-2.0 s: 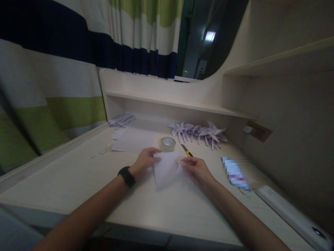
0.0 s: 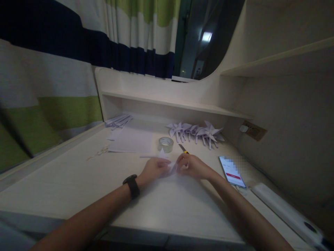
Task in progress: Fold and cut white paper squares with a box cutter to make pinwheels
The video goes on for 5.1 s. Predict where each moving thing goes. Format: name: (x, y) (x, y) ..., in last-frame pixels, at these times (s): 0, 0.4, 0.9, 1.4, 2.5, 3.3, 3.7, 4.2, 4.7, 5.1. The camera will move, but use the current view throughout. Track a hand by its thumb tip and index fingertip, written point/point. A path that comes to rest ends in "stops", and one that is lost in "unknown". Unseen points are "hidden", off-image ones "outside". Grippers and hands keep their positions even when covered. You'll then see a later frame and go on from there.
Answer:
white paper pinwheel: (172, 169) (169, 167) (170, 169) (171, 170) (169, 169) (170, 173) (170, 175) (169, 175) (167, 172) (166, 173)
left hand: (170, 169)/(170, 163) (170, 169)/(169, 163) (170, 170)/(170, 164) (169, 170)/(170, 164) (168, 169)/(165, 166) (170, 171)/(167, 163) (172, 170)/(167, 163) (171, 172)/(165, 163) (160, 158)/(161, 152) (163, 162)/(165, 163)
right hand: (179, 175)/(176, 172) (179, 177)/(175, 175) (178, 175)/(174, 172) (175, 175)/(174, 171) (171, 174)/(172, 170) (170, 172)/(173, 169) (171, 169)/(174, 167) (169, 170)/(172, 167) (169, 171)/(171, 168) (173, 172)/(173, 167)

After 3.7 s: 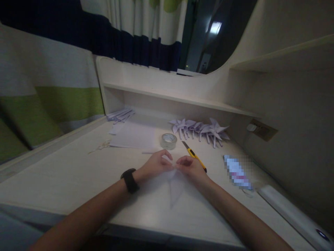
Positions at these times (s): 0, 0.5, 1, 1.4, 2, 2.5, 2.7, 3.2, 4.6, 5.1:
white paper pinwheel: (173, 174) (172, 173) (170, 169) (170, 171) (167, 181) (167, 182) (167, 182) (167, 185) (170, 179) (172, 174)
left hand: (176, 168)/(171, 161) (175, 170)/(169, 161) (164, 155)/(165, 148) (166, 159)/(169, 161) (170, 165)/(173, 164) (159, 154)/(158, 156) (163, 158)/(153, 165) (167, 167)/(165, 167) (174, 162)/(175, 167) (174, 163)/(175, 163)
right hand: (175, 167)/(178, 165) (172, 168)/(175, 165) (172, 169)/(175, 166) (177, 171)/(177, 165) (175, 190)/(172, 179) (175, 193)/(175, 182) (175, 195)/(176, 184) (173, 197)/(176, 188) (173, 180)/(175, 174) (179, 159)/(178, 156)

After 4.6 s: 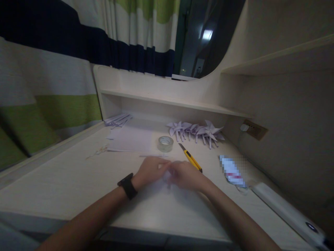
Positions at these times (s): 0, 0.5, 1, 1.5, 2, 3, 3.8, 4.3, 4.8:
white paper pinwheel: (167, 180) (169, 175) (166, 171) (162, 168) (162, 169) (163, 159) (163, 163) (164, 164) (163, 166)
left hand: (169, 163)/(171, 169) (170, 164)/(171, 165) (165, 156)/(165, 156) (159, 163)/(159, 165) (157, 163)/(158, 166) (160, 158)/(159, 160) (161, 161)/(160, 164) (162, 164)/(161, 168) (161, 165)/(159, 172)
right hand: (169, 181)/(171, 175) (175, 161)/(174, 158) (176, 164)/(173, 164) (173, 171)/(168, 168) (173, 171)/(166, 172) (170, 162)/(168, 163) (171, 162)/(169, 161) (170, 162)/(168, 161) (169, 167)/(167, 167)

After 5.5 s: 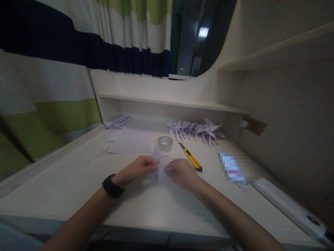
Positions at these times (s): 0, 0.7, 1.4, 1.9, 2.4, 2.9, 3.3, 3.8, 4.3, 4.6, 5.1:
white paper pinwheel: (161, 168) (161, 168) (161, 168) (164, 171) (165, 160) (163, 156) (162, 162) (163, 168) (165, 170) (168, 169) (169, 170)
left hand: (160, 167)/(157, 173) (161, 168)/(158, 173) (161, 166)/(159, 171) (162, 169)/(160, 172) (159, 161)/(153, 153) (164, 167)/(156, 153) (162, 164)/(162, 159) (162, 168)/(164, 166) (149, 167)/(159, 161) (162, 182)/(164, 185) (166, 170)/(166, 176)
right hand: (169, 172)/(164, 172) (170, 172)/(164, 176) (169, 171)/(164, 173) (171, 169)/(166, 172) (172, 161)/(169, 161) (169, 156)/(168, 156) (170, 164)/(168, 165) (172, 158)/(170, 157) (178, 159)/(177, 161) (179, 158)/(178, 160) (176, 161)/(176, 163)

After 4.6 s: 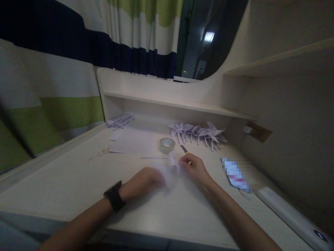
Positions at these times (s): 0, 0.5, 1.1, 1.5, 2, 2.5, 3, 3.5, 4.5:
white paper pinwheel: (170, 172) (171, 173) (171, 173) (171, 174) (171, 174) (171, 173) (171, 174) (171, 174) (175, 178)
left hand: (164, 185)/(166, 188) (168, 173)/(167, 179) (169, 170)/(167, 165) (168, 171)/(166, 166) (168, 172)/(167, 167) (167, 173)/(167, 168) (167, 172)/(167, 168) (168, 174)/(167, 169) (170, 174)/(168, 170)
right hand: (181, 162)/(181, 164) (178, 164)/(178, 166) (177, 166)/(178, 168) (177, 166)/(178, 168) (177, 167)/(177, 170) (178, 167)/(177, 169) (178, 167)/(178, 170) (178, 170)/(175, 172) (175, 172)/(179, 168)

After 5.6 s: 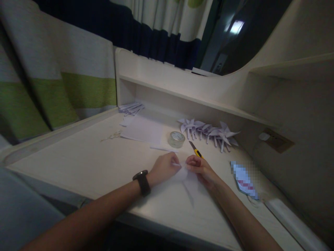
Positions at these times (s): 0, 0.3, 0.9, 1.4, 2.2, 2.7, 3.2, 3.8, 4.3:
white paper pinwheel: (184, 174) (184, 174) (182, 170) (182, 167) (183, 159) stops
left hand: (179, 166)/(178, 164) (178, 167)/(179, 164) (174, 155)/(173, 151) (180, 160)/(183, 161) (182, 164)/(186, 154) (181, 164)/(185, 153) (181, 165)/(185, 153) (181, 165)/(186, 154) (178, 167)/(189, 156)
right hand: (187, 168)/(189, 163) (188, 170)/(188, 161) (188, 166)/(190, 159) (188, 163)/(190, 156) (193, 161)/(189, 159) (193, 161)/(191, 160) (193, 161)/(190, 160) (192, 162)/(190, 164) (192, 162)/(189, 164)

